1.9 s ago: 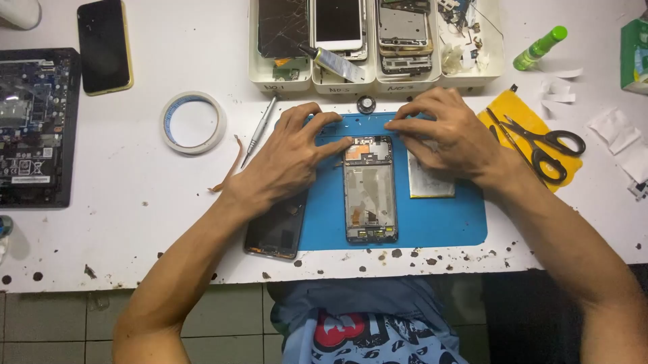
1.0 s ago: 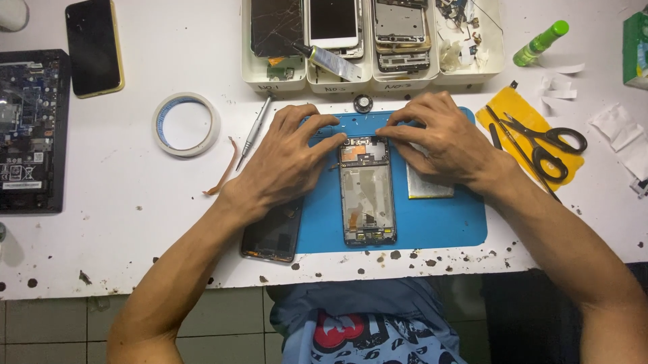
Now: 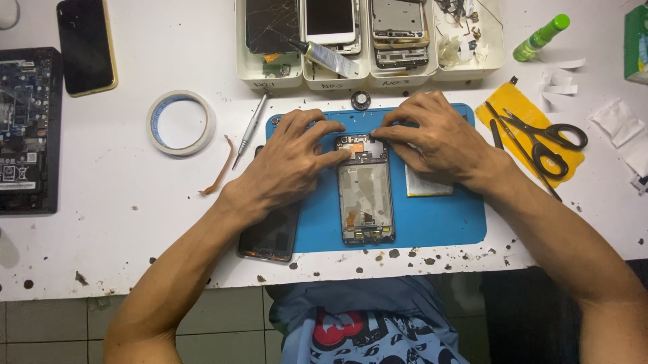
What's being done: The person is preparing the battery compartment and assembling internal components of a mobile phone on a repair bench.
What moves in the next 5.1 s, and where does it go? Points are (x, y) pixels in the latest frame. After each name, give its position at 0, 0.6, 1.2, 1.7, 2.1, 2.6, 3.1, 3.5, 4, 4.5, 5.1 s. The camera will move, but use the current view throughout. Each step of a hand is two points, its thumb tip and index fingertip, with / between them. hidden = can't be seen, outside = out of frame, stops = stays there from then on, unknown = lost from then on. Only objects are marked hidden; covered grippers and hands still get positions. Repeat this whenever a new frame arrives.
left hand: (318, 145)/(347, 155) (321, 148)/(345, 154) (318, 144)/(343, 151) (315, 145)/(347, 149) (318, 146)/(348, 149) (321, 146)/(346, 150) (323, 148)/(349, 154) (320, 148)/(349, 155) (318, 147)/(351, 154) (324, 151)/(345, 152) (302, 112)/(287, 127)
right hand: (390, 139)/(376, 137) (398, 130)/(379, 131) (389, 140)/(375, 142) (388, 143)/(375, 145) (386, 145)/(379, 142) (374, 172)/(375, 142) (376, 167)/(375, 143) (374, 171)/(373, 142) (376, 144)/(377, 141) (378, 142)/(378, 137) (419, 100)/(423, 100)

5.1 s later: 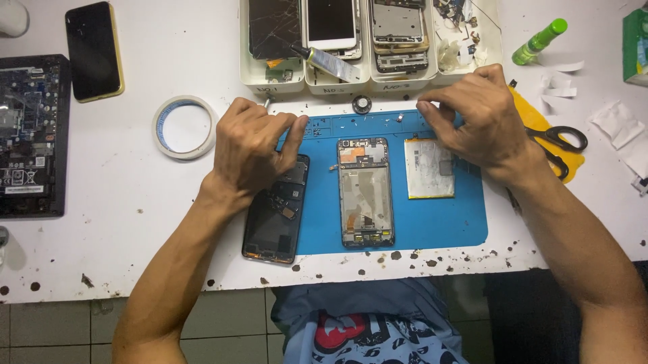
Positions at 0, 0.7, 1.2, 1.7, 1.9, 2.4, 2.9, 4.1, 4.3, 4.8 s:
left hand: (304, 116)/(289, 131) (306, 123)/(278, 151) (266, 125)/(286, 112) (291, 106)/(279, 113) (274, 108)/(267, 144) (290, 113)/(275, 139) (275, 121)/(281, 127) (298, 122)/(308, 107) (314, 135)/(319, 111) (349, 164)/(352, 159)
right hand: (419, 104)/(423, 104) (424, 102)/(432, 97) (475, 108)/(467, 123) (436, 102)/(457, 112) (456, 88)/(479, 127) (447, 94)/(452, 104) (448, 124)/(423, 111) (377, 171)/(384, 143) (384, 171)/(392, 140) (384, 173)/(373, 133)

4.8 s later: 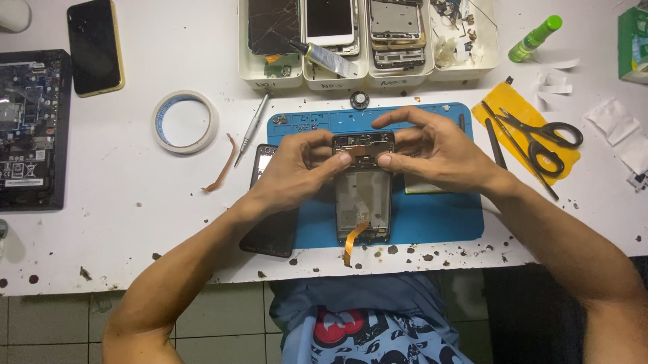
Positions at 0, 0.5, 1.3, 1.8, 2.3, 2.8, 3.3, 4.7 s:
left hand: (347, 157)/(351, 153) (354, 158)/(358, 159) (333, 169)/(367, 147) (346, 171)/(369, 151) (349, 161)/(364, 154) (352, 161)/(358, 163) (353, 159)/(355, 165) (352, 156)/(359, 152)
right hand: (382, 166)/(371, 127) (378, 155)/(370, 154) (386, 153)/(375, 149) (386, 155)/(377, 150) (383, 155)/(374, 151) (384, 159)/(376, 160) (377, 160)/(371, 164) (381, 143)/(366, 152)

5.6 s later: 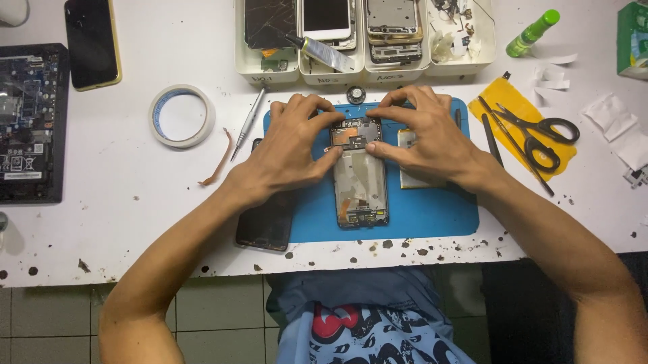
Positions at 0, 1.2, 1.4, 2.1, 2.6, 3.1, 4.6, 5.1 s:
left hand: (336, 147)/(342, 120) (118, 34)/(144, 74) (128, 29)/(153, 71) (147, 38)/(156, 73) (148, 38)/(160, 73) (144, 35)/(161, 73) (120, 54)/(154, 63) (126, 55)/(154, 69)
right hand: (367, 146)/(371, 118) outside outside (545, 24)/(548, 16) (521, 30)/(553, 3) (515, 34)/(551, 5) (421, 156)/(417, 133) (425, 199)/(410, 121)

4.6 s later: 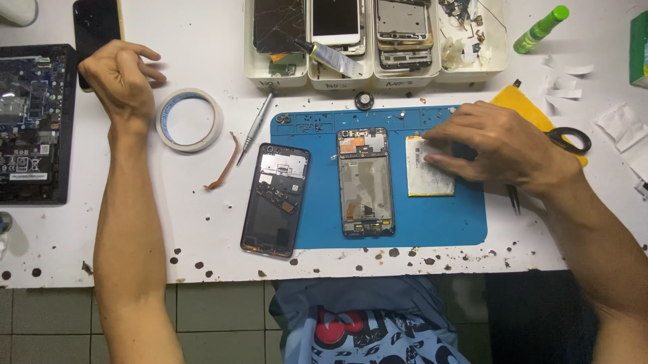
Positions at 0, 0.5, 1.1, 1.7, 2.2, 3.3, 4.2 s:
left hand: (128, 57)/(162, 66) (133, 58)/(162, 72) (135, 60)/(163, 73) (130, 36)/(124, 39) (105, 36)/(106, 40) (113, 49)/(114, 43) (115, 45)/(112, 43)
right hand: (430, 164)/(426, 141) (432, 208)/(418, 129) (434, 207)/(417, 130) (433, 206)/(414, 130) (433, 207)/(413, 131) stops

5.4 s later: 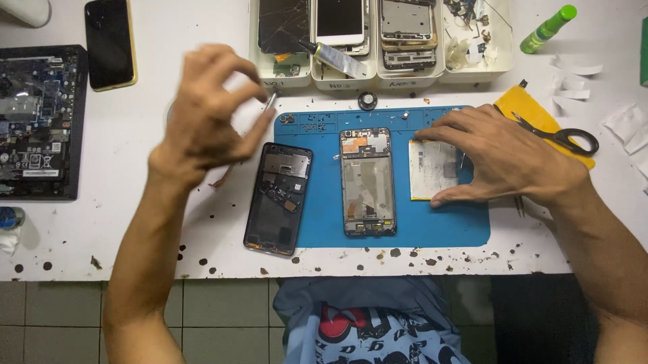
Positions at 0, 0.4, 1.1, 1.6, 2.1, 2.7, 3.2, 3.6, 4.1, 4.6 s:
left hand: (276, 112)/(262, 100) (323, 175)/(339, 156) (327, 174)/(347, 152) (327, 166)/(345, 150) (329, 168)/(343, 151) (326, 167)/(344, 152) (325, 167)/(346, 153) (326, 164)/(348, 151) stops
right hand: (437, 209)/(414, 135) (432, 205)/(415, 136) (431, 202)/(416, 136) (372, 196)/(359, 162) (362, 192)/(352, 157) (357, 192)/(355, 159) (361, 185)/(352, 155) (354, 187)/(349, 154) (372, 168)/(359, 153) (375, 167)/(363, 154)

